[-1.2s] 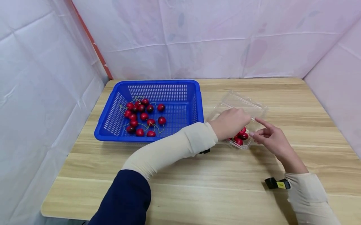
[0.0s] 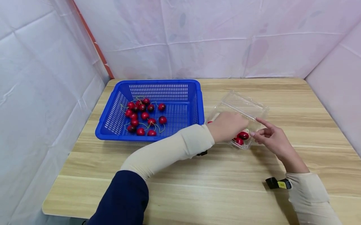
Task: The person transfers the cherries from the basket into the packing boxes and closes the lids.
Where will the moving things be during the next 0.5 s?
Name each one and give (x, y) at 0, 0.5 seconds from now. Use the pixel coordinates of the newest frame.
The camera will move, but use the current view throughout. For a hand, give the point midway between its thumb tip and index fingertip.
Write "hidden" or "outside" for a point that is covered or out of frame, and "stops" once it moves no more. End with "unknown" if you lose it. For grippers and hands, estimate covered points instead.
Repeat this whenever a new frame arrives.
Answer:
left hand: (248, 129) (216, 112)

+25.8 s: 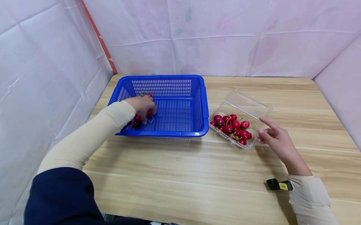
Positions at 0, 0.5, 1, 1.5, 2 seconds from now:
bunch of red cherries: (148, 112) (146, 116) (144, 120) (156, 119) hidden

